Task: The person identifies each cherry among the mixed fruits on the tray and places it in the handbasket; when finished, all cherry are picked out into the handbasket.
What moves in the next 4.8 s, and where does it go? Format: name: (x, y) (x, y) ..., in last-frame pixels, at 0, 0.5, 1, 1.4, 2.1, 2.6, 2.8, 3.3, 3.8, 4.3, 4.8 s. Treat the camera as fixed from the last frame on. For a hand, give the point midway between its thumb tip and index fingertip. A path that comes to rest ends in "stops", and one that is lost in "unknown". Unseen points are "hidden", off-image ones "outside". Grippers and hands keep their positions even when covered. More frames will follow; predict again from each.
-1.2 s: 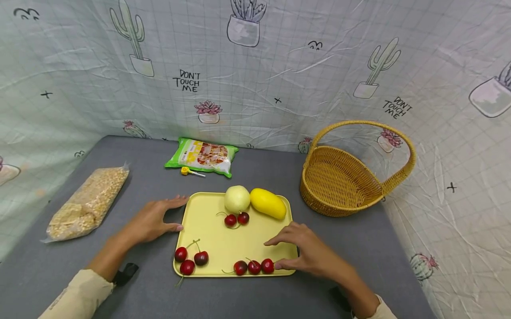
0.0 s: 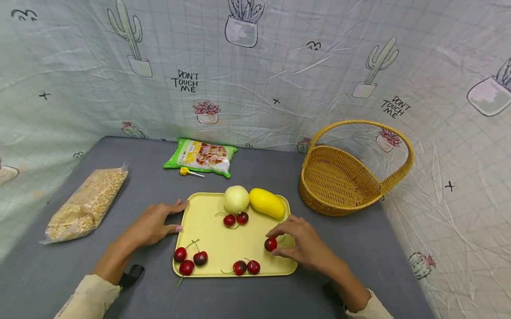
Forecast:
red cherry: (271, 245) (278, 226) (288, 207) (295, 194) (308, 175) (314, 166) (315, 166) (313, 173) (311, 176) stops
right hand: (268, 248) (277, 230) (288, 211) (294, 197) (308, 176) (315, 166) (314, 165) (312, 171) (310, 174) (309, 175) (313, 167)

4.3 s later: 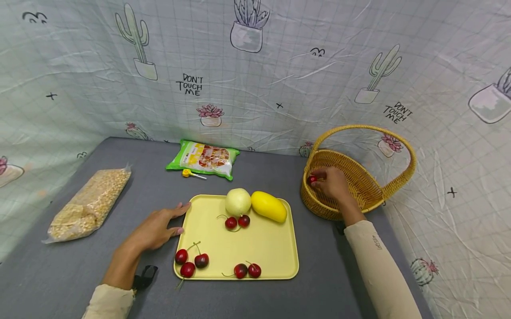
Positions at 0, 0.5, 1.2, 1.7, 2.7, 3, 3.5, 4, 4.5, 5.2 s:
red cherry: (244, 221) (244, 221) (244, 221) (244, 221) (244, 221) (243, 225) (249, 232) (253, 230) (266, 212) (296, 188)
right hand: (311, 178) (315, 170) (289, 186) (265, 209) (241, 230) (240, 232) (242, 238) (247, 236) (261, 217) (292, 191)

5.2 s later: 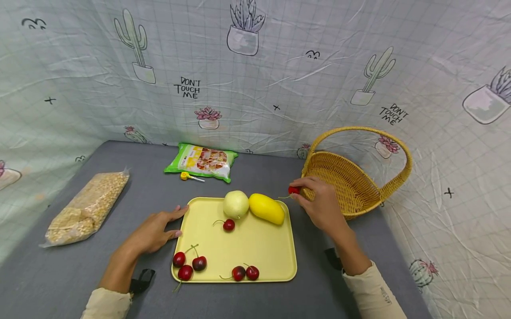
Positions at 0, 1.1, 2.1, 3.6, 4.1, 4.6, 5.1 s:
red cherry: (294, 190) (324, 179) (321, 183) (325, 184) stops
right hand: (289, 192) (320, 179) (317, 184) (314, 181) (296, 201) (274, 235) (257, 263)

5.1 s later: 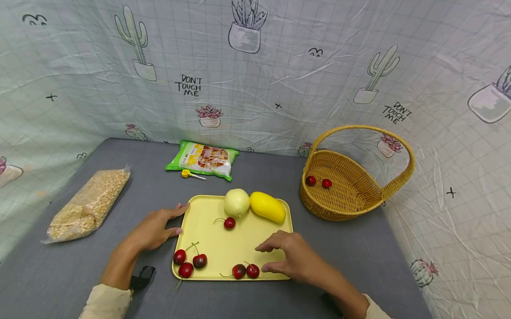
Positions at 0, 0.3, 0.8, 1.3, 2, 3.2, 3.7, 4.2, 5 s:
red cherry: (252, 271) (252, 271) (252, 271) (255, 257) (276, 225) (307, 191) (317, 185) (322, 181) (320, 187)
right hand: (257, 262) (252, 271) (248, 276) (252, 262) (272, 229) (306, 193) (316, 185) (322, 183) (319, 188)

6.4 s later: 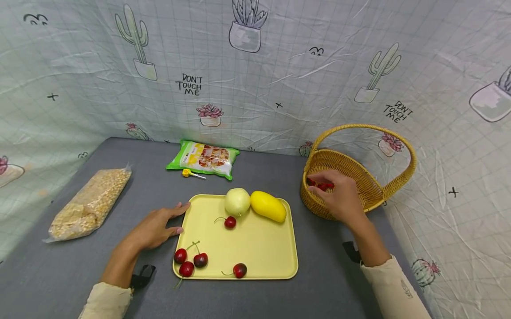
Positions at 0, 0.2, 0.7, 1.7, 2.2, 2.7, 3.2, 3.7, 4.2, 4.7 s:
dark red cherry: (240, 270) (240, 270) (240, 270) (240, 270) (239, 269) (245, 251) (262, 224) (285, 201) (309, 186) (328, 179)
right hand: (308, 184) (300, 192) (274, 216) (238, 272) (235, 276) (241, 256) (257, 228) (280, 204) (306, 188) (326, 179)

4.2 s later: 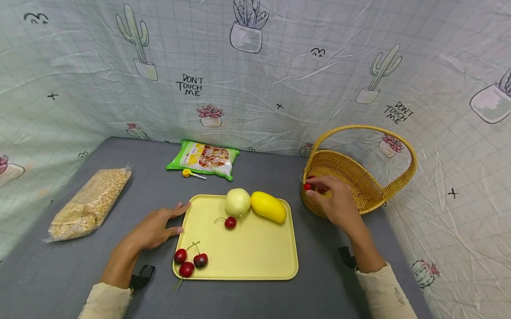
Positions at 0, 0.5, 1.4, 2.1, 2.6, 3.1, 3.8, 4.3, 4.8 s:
dark red cherry: (309, 187) (329, 179) (343, 180) (341, 188) stops
right hand: (306, 189) (327, 179) (340, 179) (339, 185) (339, 180) (337, 172) (298, 184) (265, 206) (240, 223)

